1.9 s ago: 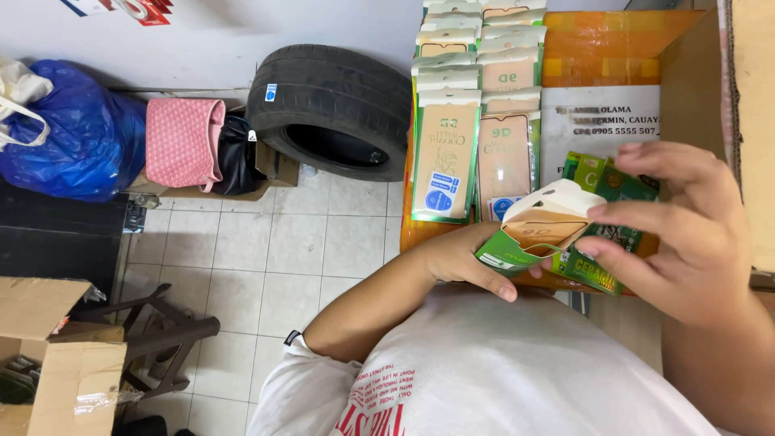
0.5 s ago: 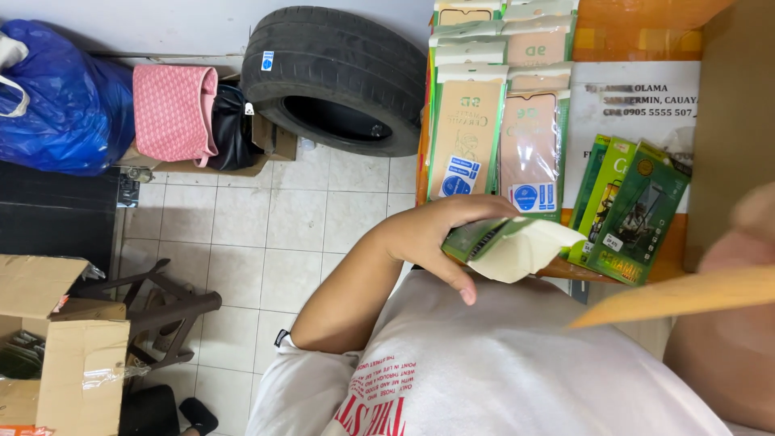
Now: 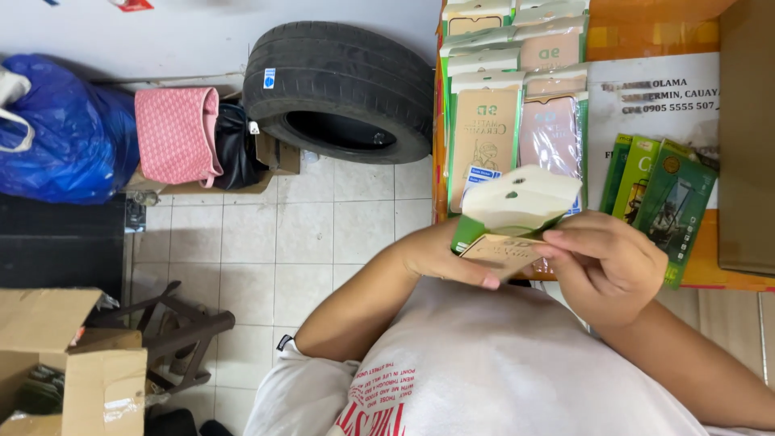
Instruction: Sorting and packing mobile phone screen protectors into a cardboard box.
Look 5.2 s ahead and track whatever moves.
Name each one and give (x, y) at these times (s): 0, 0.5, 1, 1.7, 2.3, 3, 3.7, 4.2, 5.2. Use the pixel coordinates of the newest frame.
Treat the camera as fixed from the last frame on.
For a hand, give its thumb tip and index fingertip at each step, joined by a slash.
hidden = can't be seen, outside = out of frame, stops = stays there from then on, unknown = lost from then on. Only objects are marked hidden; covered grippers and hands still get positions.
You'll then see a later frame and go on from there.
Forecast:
green holographic sleeve: (509, 224) (564, 173) (558, 154) (573, 150) stops
black-edged 9D screen protector: (509, 252) (564, 191) (557, 179) (571, 176) stops
green holographic sleeve: (672, 212) (672, 212) (672, 212) (659, 223) (647, 232) (611, 257) (604, 241) (638, 245) (534, 237)
9D screen protector with pink and green stickers: hidden hidden hidden hidden hidden hidden (647, 202) (659, 242) (553, 229)
left hand: (496, 286)/(536, 235) (513, 237)/(522, 200) (529, 281)/(554, 234) (632, 290)/(651, 210) (621, 235)/(639, 199) (598, 276)/(645, 261) (595, 276)/(638, 252) (610, 319)/(654, 252) (519, 257)/(561, 210)
right hand: (537, 243)/(553, 238) (594, 171)/(623, 132) (580, 158)/(605, 125) (652, 223)/(677, 168) (684, 255)/(716, 192) (655, 230)/(666, 180) (676, 194)/(670, 170) (666, 256)/(658, 226) (585, 168)/(581, 174)

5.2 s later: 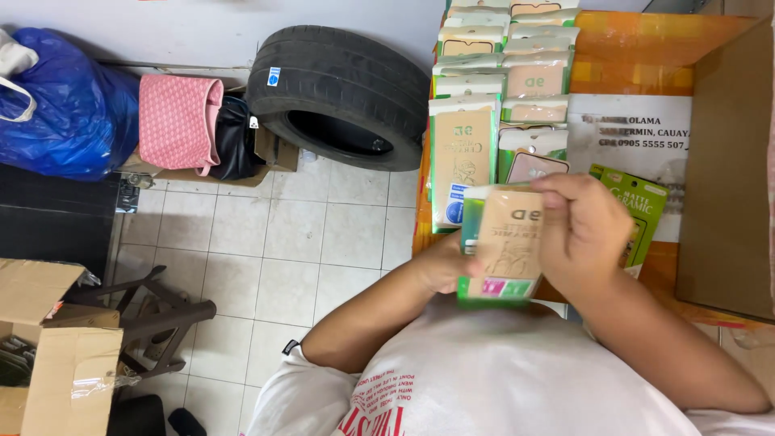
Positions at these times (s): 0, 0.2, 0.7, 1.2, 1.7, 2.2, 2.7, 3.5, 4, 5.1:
green holographic sleeve: (494, 248) (488, 243) (446, 191) (463, 188) stops
9D screen protector with pink and green stickers: (509, 242) (488, 240) (447, 185) (464, 191) stops
lime green sleeve: (630, 218) (630, 218) (630, 218) (630, 218) (599, 233) (604, 241) (599, 256) (562, 261) (584, 270) (540, 268)
101D matte ceramic screen protector: hidden hidden hidden hidden hidden hidden hidden hidden (632, 270) (644, 234)
left hand: (480, 267)/(527, 226) (497, 261)/(510, 231) (447, 199)/(431, 167) (457, 194)/(423, 134) (521, 234)/(540, 199) (585, 279)/(594, 216) (622, 257)/(629, 182) (549, 294)/(565, 186) (552, 330)/(588, 223) (529, 324)/(562, 237)
right hand: (548, 188)/(543, 193) (518, 190)/(516, 172) (500, 251)/(518, 179) (503, 253)/(513, 183) (574, 225)/(642, 154) (659, 198)/(664, 156) (604, 190)/(624, 149) (588, 240)/(609, 206) (586, 290)/(597, 254) (677, 213)/(678, 215)

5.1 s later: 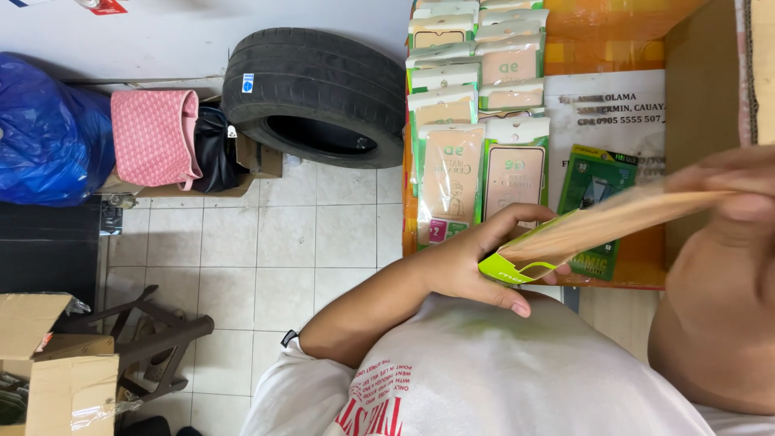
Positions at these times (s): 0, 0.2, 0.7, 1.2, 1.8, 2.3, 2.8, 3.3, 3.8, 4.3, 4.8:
lime green sleeve: (523, 260) (513, 249) (508, 238) (544, 205) (516, 199) (528, 203) stops
101D matte ceramic screen protector: (618, 220) (652, 239) (518, 240) (545, 201) (517, 197) (524, 207) stops
green holographic sleeve: (593, 212) (593, 212) (593, 212) (593, 212) (582, 213) (594, 214) (617, 202) (535, 254) (547, 280) (532, 297) (438, 292)
9D screen protector in clear wrap: hidden hidden hidden hidden hidden hidden hidden hidden (553, 269) (541, 291) (631, 201)
left hand: (524, 313)/(549, 222) (515, 303)/(532, 221) (508, 241)/(533, 201) (500, 193)/(479, 143) (528, 288)/(544, 204) (549, 296)/(585, 231) (573, 271)/(565, 163) (521, 290)/(549, 240) (527, 331)/(555, 260) (516, 334)/(547, 253) (438, 313)/(451, 245)
right hand: (657, 190)/(659, 191) (632, 196)/(641, 203) (550, 191)/(553, 189) (565, 208)/(567, 194) (557, 197)/(578, 158) (561, 208)/(628, 134) (565, 200)/(614, 120) (563, 221)/(578, 183) (580, 257)/(590, 241) (562, 287)/(570, 277) (712, 188)/(693, 186)

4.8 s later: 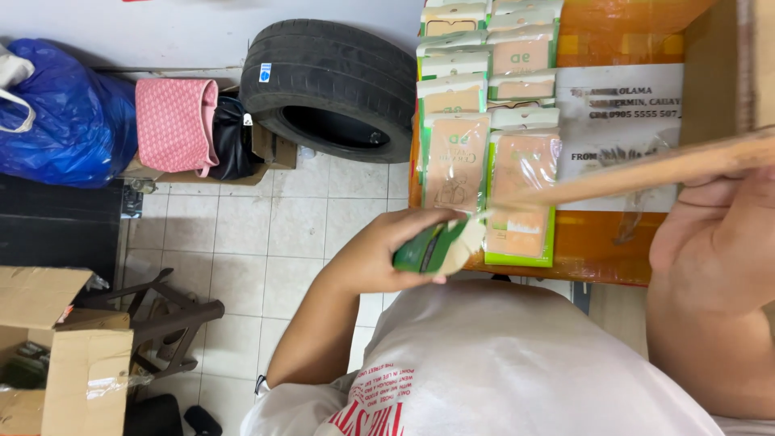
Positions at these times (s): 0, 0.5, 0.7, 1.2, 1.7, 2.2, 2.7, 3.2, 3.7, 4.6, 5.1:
lime green sleeve: (522, 197) (522, 197) (522, 197) (522, 197) (522, 197) (522, 197) (522, 197) (522, 197) (522, 197) (563, 175) (517, 210)
101D matte ceramic screen protector: (522, 195) (522, 195) (522, 195) (522, 195) (522, 195) (522, 195) (522, 195) (522, 195) (522, 195) (586, 168) (610, 166)
green holographic sleeve: (442, 246) (487, 237) (496, 229) (503, 241) (509, 218) (508, 221) (526, 225) (608, 162) (627, 126) (603, 183) (603, 183)
9D screen protector in clear wrap: (648, 172) (675, 199) (636, 166) (628, 146) (524, 199) hidden hidden hidden hidden hidden hidden
left hand: (443, 284)/(459, 217) (482, 294)/(497, 216) (491, 293)/(514, 242) (499, 289)/(536, 244) (509, 270)/(546, 221) (524, 256)/(549, 213) (542, 260)/(572, 221) (601, 172)/(591, 136) (616, 180)/(584, 126) (507, 185)/(512, 138) (490, 211)/(504, 123)
right hand: (736, 156)/(716, 155) (712, 158)/(706, 158) (750, 141)/(697, 152) (749, 106)/(726, 101) (593, 151)/(575, 123) (547, 190)/(553, 166) (571, 195)/(562, 181) (618, 178)/(670, 124) (636, 134)/(669, 98) (596, 185)/(604, 168) (609, 183)/(627, 160)

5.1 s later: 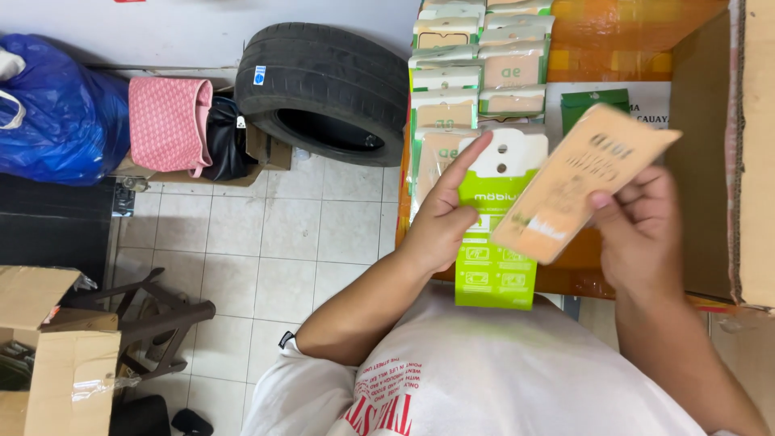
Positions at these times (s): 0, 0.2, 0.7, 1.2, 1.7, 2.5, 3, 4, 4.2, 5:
lime green sleeve: (499, 224) (495, 260) (483, 282) (497, 277) (498, 258) (488, 255) (495, 269) (451, 270) (459, 275) (504, 254)
101D matte ceramic screen protector: (584, 184) (600, 144) (556, 154) (569, 150) (575, 127) (570, 118) (518, 159) hidden hidden hidden
left hand: (479, 221)/(491, 135) (480, 240)/(500, 161) (474, 257)/(484, 167) (483, 258)/(494, 168) (490, 248)/(512, 176) (498, 286)/(541, 240) (508, 291)/(548, 239) (467, 278)/(501, 198) (474, 282)/(510, 237) (522, 275)/(552, 246)
right hand: (593, 194)/(609, 172) (616, 150)/(649, 141) (585, 137)/(620, 126) (595, 140)/(626, 131) (595, 128)/(629, 122) (598, 142)/(634, 129) (558, 175)/(637, 90) (504, 243)/(493, 225) (506, 223)/(503, 207) (530, 218)/(531, 202)

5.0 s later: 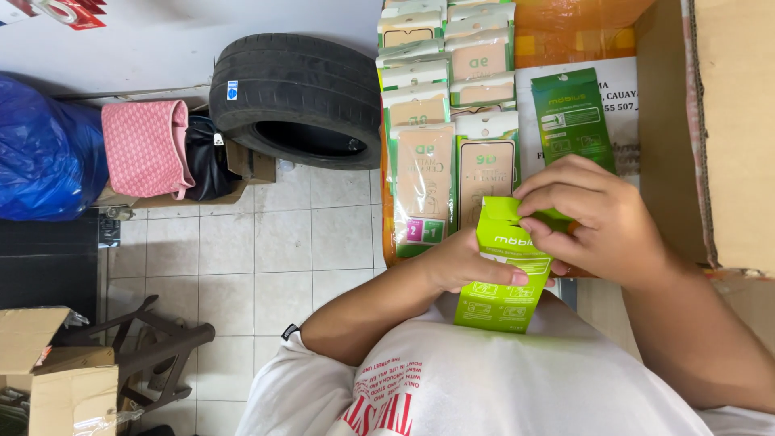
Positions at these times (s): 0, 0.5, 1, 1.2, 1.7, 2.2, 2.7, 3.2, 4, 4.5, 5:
green holographic sleeve: (487, 163) (487, 163) (487, 163) (487, 163) (510, 170) (528, 174) (480, 204) (471, 254) (452, 226) (462, 209) (475, 218)
black-edged 9D screen protector: (487, 179) (487, 179) (487, 179) (487, 179) (509, 191) (550, 197) (513, 231) (560, 110) (462, 161) (494, 133) (505, 155)
lime green sleeve: (505, 264) (544, 180) (587, 130) stops
left hand: (525, 280)/(552, 247) (545, 170)/(539, 119) (607, 201)/(579, 139) (568, 236)/(568, 165) (514, 251)/(534, 194) (511, 243)/(531, 199) (483, 206)/(491, 134) (472, 241)/(484, 162) (456, 218)/(441, 125) (451, 211)/(484, 158) (492, 266)/(523, 220)
right hand: (527, 223)/(527, 207) (569, 191)/(594, 139) (620, 138)/(633, 99) (571, 157)/(590, 134) (518, 178)/(553, 149) (564, 173)/(585, 142) (540, 204)/(548, 173) (598, 109)/(670, 40) (501, 151)/(504, 120) (532, 132)/(535, 113) (545, 135)/(551, 130)

